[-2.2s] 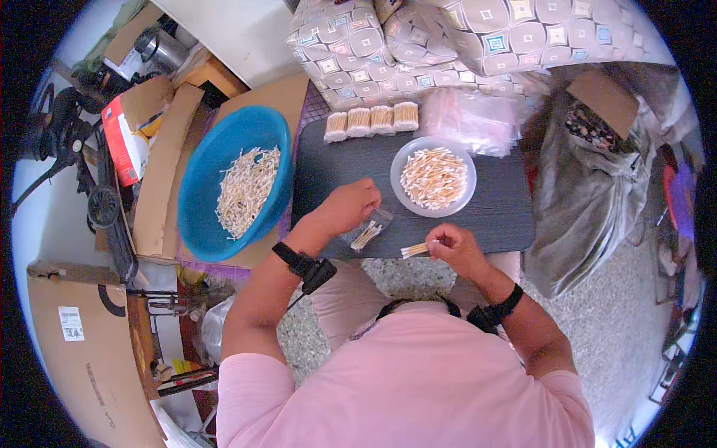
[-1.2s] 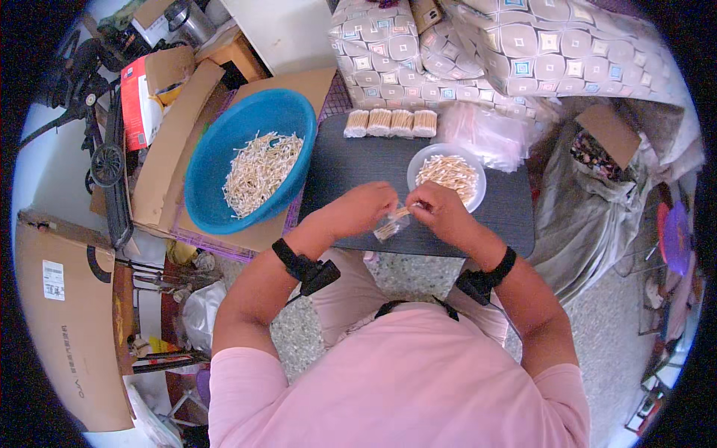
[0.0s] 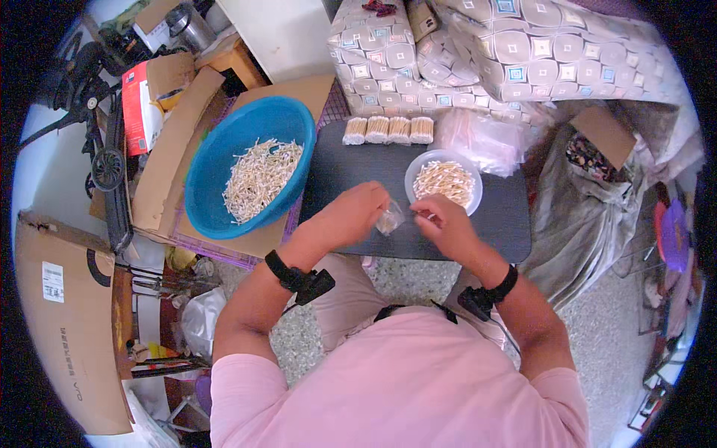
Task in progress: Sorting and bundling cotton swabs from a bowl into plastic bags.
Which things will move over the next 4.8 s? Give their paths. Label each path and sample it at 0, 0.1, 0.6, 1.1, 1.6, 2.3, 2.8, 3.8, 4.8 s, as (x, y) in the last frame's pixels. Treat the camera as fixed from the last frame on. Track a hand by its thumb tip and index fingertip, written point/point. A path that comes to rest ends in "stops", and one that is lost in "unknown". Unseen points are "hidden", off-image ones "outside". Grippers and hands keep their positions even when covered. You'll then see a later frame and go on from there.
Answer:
small clear plastic bag with swabs: (389, 218) (380, 208) (369, 179) (389, 164) (369, 169) stops
left hand: (382, 212)/(381, 207) (372, 202)/(371, 198) (369, 162)/(367, 162) (388, 172)/(391, 158) (408, 182)/(404, 166) (412, 167)/(411, 162) (416, 171)/(410, 169) (432, 214)/(433, 208) (436, 211)/(443, 211)
right hand: (420, 222)/(417, 209) (446, 210)/(444, 199) (487, 204)/(487, 192) (482, 205)/(486, 191) (481, 203)/(485, 188) (480, 201)/(484, 187) (480, 201)/(484, 187) (446, 225)/(444, 221) (448, 226)/(442, 225)

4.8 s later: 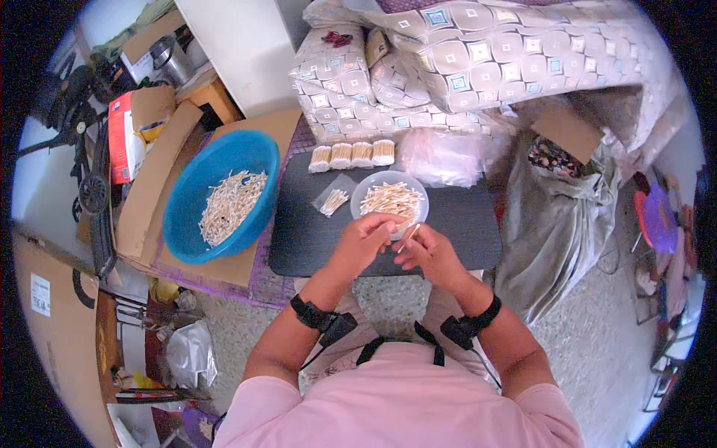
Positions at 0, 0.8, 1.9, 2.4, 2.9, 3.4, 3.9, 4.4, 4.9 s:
small bunch of cotton swabs: (392, 232) (366, 193) (364, 204) (355, 199) (361, 194) (374, 202) (375, 194) (362, 192) (378, 189)
left hand: (393, 226)/(401, 225) (367, 188)/(375, 190) (374, 206)/(369, 203) (372, 199)/(369, 193) (378, 191)/(377, 191) (395, 204)/(390, 203) (390, 191)/(395, 193) (362, 180)/(377, 189) (388, 191)/(383, 190)
right hand: (407, 240)/(402, 239) (405, 195)/(405, 191) (409, 195)/(407, 188) (399, 201)/(396, 197) (403, 196)/(405, 192) (399, 199)/(401, 197) (394, 205)/(398, 201) (415, 182)/(416, 177) (419, 183)/(419, 179)

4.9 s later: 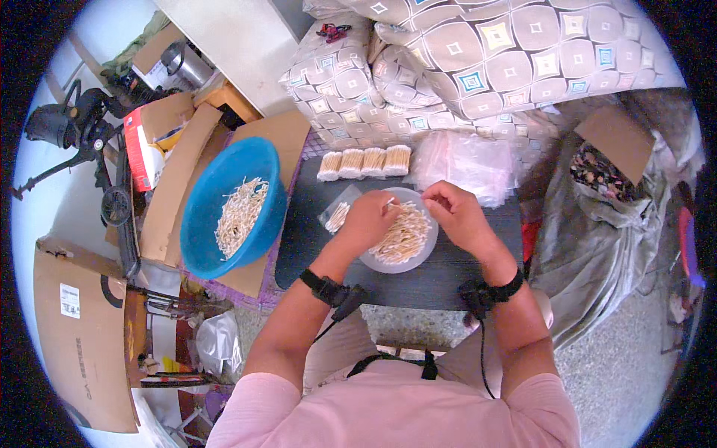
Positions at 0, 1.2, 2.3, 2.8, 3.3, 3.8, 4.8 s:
small bunch of cotton swabs: (387, 206) (375, 207) (372, 209) (383, 217) (379, 204) (382, 208) (385, 211)
left hand: (398, 209)/(393, 206) (391, 204)/(398, 207) (389, 202)/(396, 203) (403, 215)/(405, 221) (393, 197)/(404, 198) (402, 208)/(409, 204) (394, 216)/(388, 213)
right hand: (429, 204)/(430, 199) (406, 222)/(404, 217) (407, 218)/(412, 216) (411, 213)/(411, 213) (407, 217)/(406, 220) (404, 222)/(408, 219) (423, 201)/(423, 196)

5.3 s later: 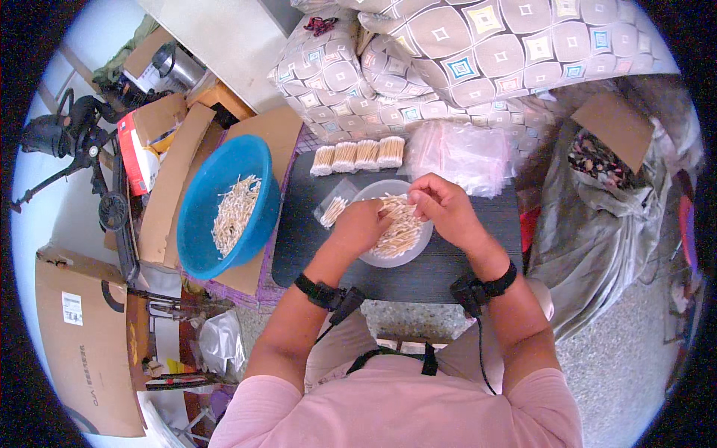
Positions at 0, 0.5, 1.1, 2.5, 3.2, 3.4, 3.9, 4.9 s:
small bunch of cotton swabs: (381, 213) (373, 209) (374, 203) (354, 196) (373, 204) stops
left hand: (390, 219)/(379, 215) (384, 211)/(380, 212) (393, 199)/(398, 203) (367, 188)/(377, 194) (391, 200)/(397, 203) (390, 197)/(399, 200) (386, 190)/(397, 194) (385, 195)/(396, 200)
right hand: (414, 196)/(412, 194) (409, 201)/(408, 201) (401, 216)/(398, 200) (399, 224)/(395, 213) (398, 217)/(391, 213) (397, 217)/(391, 214) (396, 220)/(396, 218) (410, 198)/(411, 199)

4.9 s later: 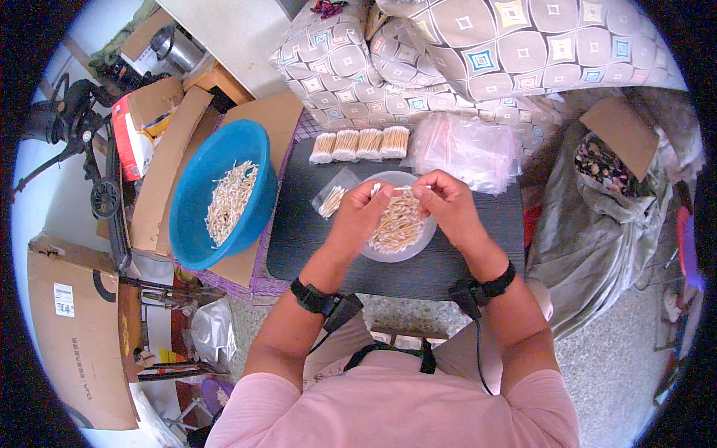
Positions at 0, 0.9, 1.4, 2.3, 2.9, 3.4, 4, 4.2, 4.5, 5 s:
small bunch of cotton swabs: (375, 194) (391, 206) (383, 201) (372, 195) (375, 196) (375, 194) (372, 195) (372, 195) (366, 191) (363, 190)
left hand: (390, 187)/(400, 193) (410, 208)/(415, 215) (401, 201)/(405, 207) (391, 192)/(397, 192) (390, 191)/(399, 194) (389, 189)/(399, 193) (386, 190)/(396, 194) (386, 190)/(396, 194) (373, 185)/(384, 195) (372, 184)/(379, 185)
right hand: (415, 191)/(416, 192) (414, 193)/(414, 193) (412, 195)/(410, 192) (408, 201)/(409, 198) (405, 204)/(408, 201) (407, 201)/(404, 202) (404, 204)/(401, 203) (405, 205)/(401, 203) (411, 197)/(406, 195) (412, 195)/(408, 194)

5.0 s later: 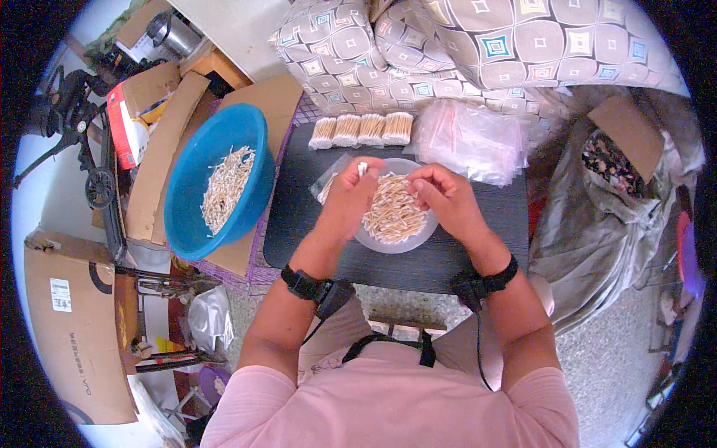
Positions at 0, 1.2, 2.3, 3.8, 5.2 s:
small bunch of cotton swabs: (364, 178) (376, 189) (345, 256) (319, 178) (352, 184)
left hand: (374, 172)/(381, 173) (394, 195)/(391, 193) (372, 267)/(376, 258) (318, 163)/(335, 161) (369, 183)/(378, 180)
right hand: (415, 185)/(411, 183) (412, 192)/(408, 176) (407, 272)/(408, 268) (408, 220)/(408, 210) (393, 193)/(397, 192)

